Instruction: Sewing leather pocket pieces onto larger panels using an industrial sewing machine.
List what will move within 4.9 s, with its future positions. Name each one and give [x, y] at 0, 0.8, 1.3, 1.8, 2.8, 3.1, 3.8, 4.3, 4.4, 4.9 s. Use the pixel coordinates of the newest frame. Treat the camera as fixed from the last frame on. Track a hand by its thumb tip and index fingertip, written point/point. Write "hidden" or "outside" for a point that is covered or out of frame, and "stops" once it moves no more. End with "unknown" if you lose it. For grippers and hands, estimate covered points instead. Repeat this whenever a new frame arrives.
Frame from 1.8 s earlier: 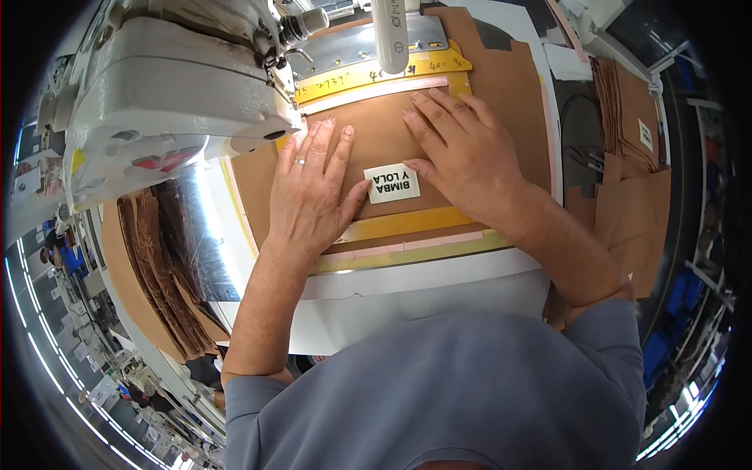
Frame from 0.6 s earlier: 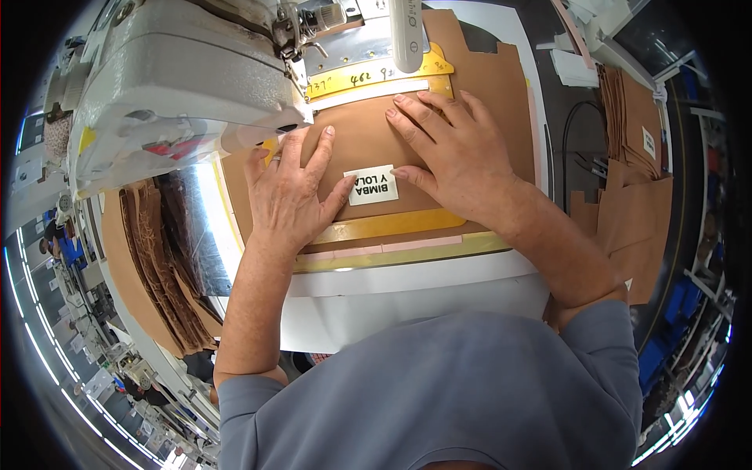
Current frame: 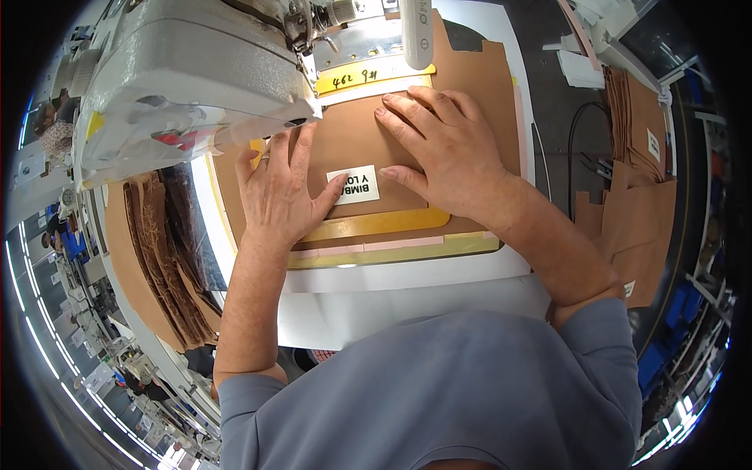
thin brown sewing thread: hidden hidden hidden hidden [257, 135] [249, 161] [158, 270] [200, 191] [200, 188] [241, 174]
left hand: [336, 175]/[310, 119] [223, 137]/[202, 117] [214, 167]/[183, 164] [300, 86]/[181, 38] [258, 154]/[239, 145] [244, 198]/[234, 183] [163, 282]/[173, 284] [179, 236]/[190, 227] [191, 245]/[204, 228] [222, 242]/[237, 232]
right hand: [390, 172]/[387, 115] [377, 173]/[369, 115] [368, 171]/[363, 115] [363, 170]/[359, 115] [359, 164]/[353, 110] [361, 165]/[354, 113] [366, 183]/[358, 162] [287, 123]/[229, 101] [279, 87]/[218, 81] [306, 71]/[255, 75]

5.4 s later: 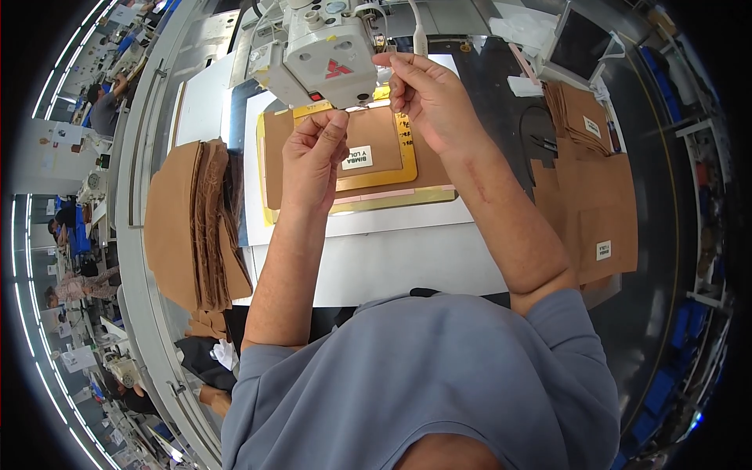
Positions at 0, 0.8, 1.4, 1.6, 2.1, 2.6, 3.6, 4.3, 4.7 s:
thin brown sewing thread: [362, 87] [351, 119] [390, 168] [384, 177] [368, 125] [376, 98] [369, 64] [361, 76] [352, 100]
left hand: [338, 115]/[345, 117] [337, 117]/[348, 118] [378, 206]/[379, 203] [379, 253]/[381, 252] [364, 138]/[373, 125] [372, 95]/[372, 93] [362, 55]/[363, 45] [362, 59]/[367, 47] [355, 87]/[356, 83]
right hand: [396, 61]/[373, 62] [376, 121]/[359, 123] [397, 140]/[383, 133] [393, 109]/[374, 111] [368, 123]/[360, 131] [370, 105]/[366, 111] [362, 75]/[374, 89] [357, 92]/[356, 99] [351, 105]/[352, 113]

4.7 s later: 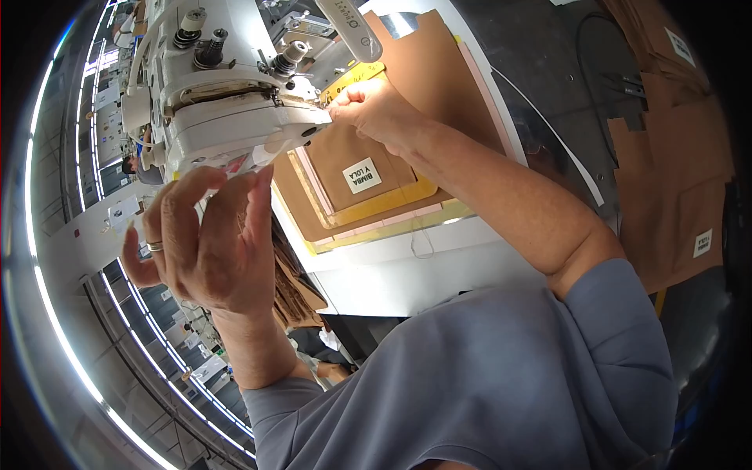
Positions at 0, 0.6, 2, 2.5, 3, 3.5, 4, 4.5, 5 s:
black thread snips: [629, 85] [629, 85] [615, 72] [488, 184] [438, 189] [453, 155] [536, 69] [577, 74] [577, 74]
thin brown sewing thread: [302, 136] [353, 143] [403, 195] [416, 187] [423, 190] [416, 177] [379, 156] [343, 114] [343, 116]
left hand: [265, 168]/[251, 180] [352, 201]/[343, 201] [399, 205]/[396, 206] [410, 194]/[405, 192] [414, 199]/[407, 195] [416, 183]/[410, 182] [379, 152]/[376, 152] [345, 121]/[342, 120] [339, 124]/[337, 127]
right hand: [324, 112]/[333, 119] [349, 92]/[362, 89] [629, 83]/[625, 71] [481, 187]/[479, 159] [448, 190]/[455, 174] [415, 185]/[426, 171] [519, 82]/[529, 68] [486, 112]/[481, 91] [357, 114]/[362, 109]

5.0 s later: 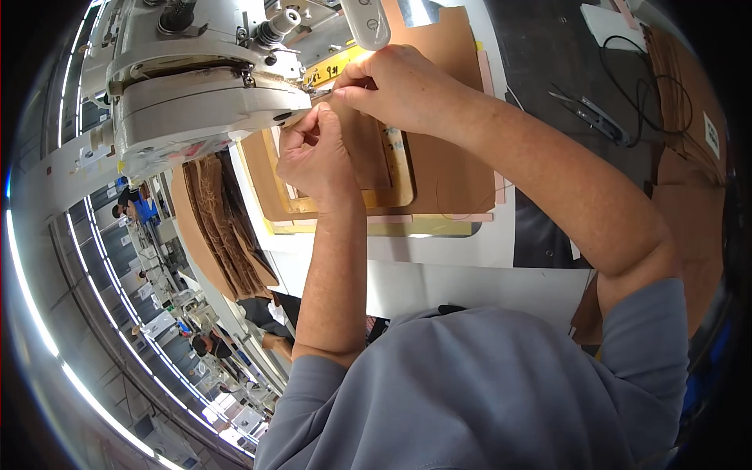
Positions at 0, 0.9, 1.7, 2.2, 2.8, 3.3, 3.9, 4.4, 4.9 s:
thin brown sewing thread: [328, 100] [326, 111] [324, 111] [320, 111] stops
left hand: [322, 107]/[318, 109] [333, 128]/[328, 123] [332, 124]/[333, 120] [323, 124]/[327, 120] [317, 124]/[321, 121] stops
right hand: [343, 102]/[350, 96] [313, 99]/[347, 110] [318, 100]/[339, 115] [321, 106]/[333, 118] [321, 104]/[336, 121] [322, 107]/[337, 124] [320, 110]/[337, 126] [316, 104]/[339, 118] [320, 102]/[342, 115]

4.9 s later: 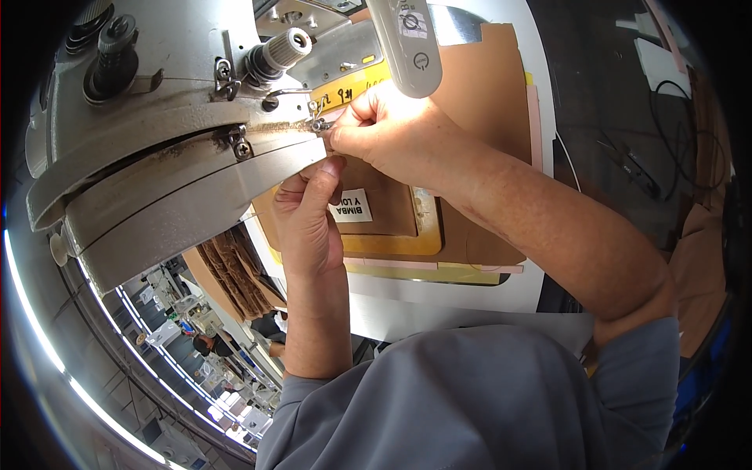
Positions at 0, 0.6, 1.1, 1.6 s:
right hand: [332, 136]/[360, 153] [343, 125]/[345, 115] [332, 131]/[325, 110] [343, 129]/[342, 117]

